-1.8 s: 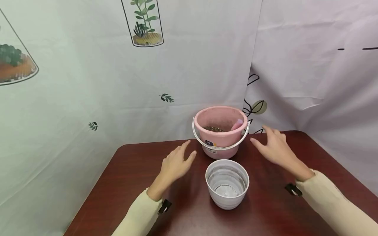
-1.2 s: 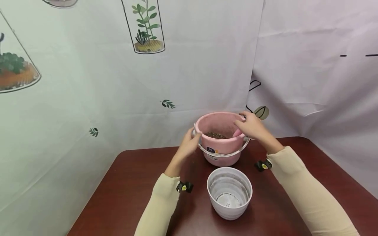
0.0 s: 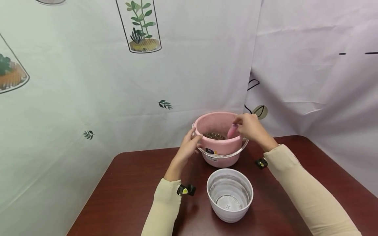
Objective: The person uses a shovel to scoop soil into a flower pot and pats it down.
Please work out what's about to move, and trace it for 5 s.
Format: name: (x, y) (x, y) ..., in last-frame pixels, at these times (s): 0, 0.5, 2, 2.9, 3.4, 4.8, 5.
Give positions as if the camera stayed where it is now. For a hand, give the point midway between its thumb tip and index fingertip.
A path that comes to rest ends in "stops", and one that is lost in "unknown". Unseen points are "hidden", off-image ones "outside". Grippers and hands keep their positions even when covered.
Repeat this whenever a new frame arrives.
purple shovel with pink handle: (231, 133) (225, 133) (224, 129) (229, 124) (234, 123) (253, 169) (253, 169)
left hand: (196, 131) (195, 131) (192, 129) (193, 129) (189, 129) (217, 189) (217, 190)
right hand: (234, 126) (225, 124) (223, 122) (238, 117) (244, 114) (263, 158) (261, 158)

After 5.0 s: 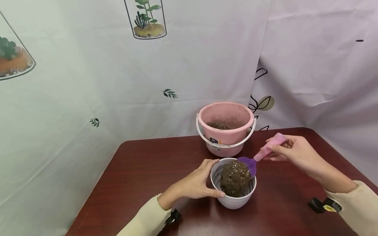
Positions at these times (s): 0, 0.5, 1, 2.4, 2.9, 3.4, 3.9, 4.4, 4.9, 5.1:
purple shovel with pink handle: (257, 159) (256, 157) (251, 161) (231, 112) (229, 115) (228, 117) (227, 119) (224, 120) stops
left hand: (221, 178) (221, 178) (221, 178) (200, 117) stops
right hand: (266, 148) (265, 146) (260, 154) (236, 104) (229, 109) (226, 113) stops

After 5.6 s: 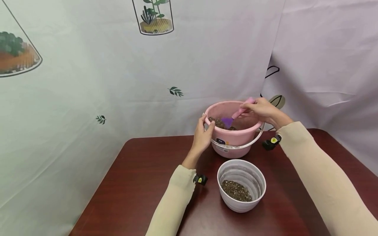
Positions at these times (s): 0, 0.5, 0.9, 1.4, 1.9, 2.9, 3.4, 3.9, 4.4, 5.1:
purple shovel with pink handle: (234, 116) (243, 111) (247, 110) (258, 107) (271, 134) (263, 156) (262, 152) (272, 136) (267, 110) (236, 114)
white ribbed flower pot: (242, 186) (242, 186) (242, 186) (242, 186) (242, 186) (242, 185) (242, 184) (240, 172) stops
left hand: (208, 118) (208, 118) (207, 117) (206, 128) (225, 167) (230, 178) (230, 176) (230, 166) (220, 150) (206, 118)
right hand: (239, 107) (252, 102) (254, 102) (268, 101) (282, 126) (275, 148) (275, 145) (288, 127) (281, 102) (237, 105)

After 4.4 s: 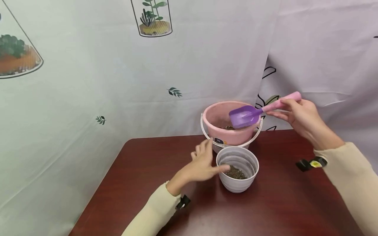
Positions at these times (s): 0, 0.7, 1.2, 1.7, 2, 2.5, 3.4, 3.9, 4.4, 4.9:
purple shovel with pink handle: (264, 109) (234, 113) (232, 116) (228, 118) (226, 121) (227, 121) (227, 120) (231, 116) (241, 111) (244, 110)
left hand: (219, 149) (205, 118) stops
right hand: (277, 101) (235, 105) (232, 109) (227, 114) (224, 116) (225, 116) (226, 113) (234, 109) (247, 102) (249, 102)

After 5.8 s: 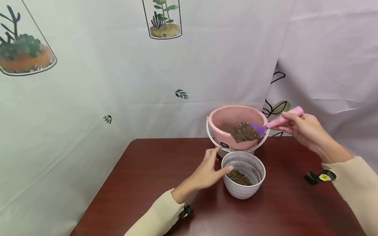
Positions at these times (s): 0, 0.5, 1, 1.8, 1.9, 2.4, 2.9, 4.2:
purple shovel with pink handle: (269, 125) (268, 151) (268, 150) (270, 145) (269, 147) (273, 141) (270, 104) (235, 124)
left hand: (224, 155) (232, 169) (232, 169) (232, 169) (231, 169) (231, 169) (226, 165) (212, 123)
right hand: (278, 118) (277, 142) (275, 140) (277, 138) (275, 139) (281, 128) (285, 93) (235, 119)

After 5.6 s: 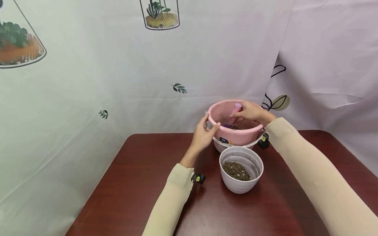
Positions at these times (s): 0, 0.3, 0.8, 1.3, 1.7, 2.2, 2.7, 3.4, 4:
purple shovel with pink handle: (232, 121) (230, 122) (234, 117) (242, 111) (249, 108) (260, 107) (270, 130) (266, 144) (265, 142)
left hand: (212, 119) (212, 118) (212, 118) (212, 119) (212, 118) (213, 122) (224, 154) (230, 161) (230, 162)
right hand: (229, 117) (229, 116) (236, 109) (247, 104) (254, 101) (267, 100) (282, 121) (274, 136) (273, 136)

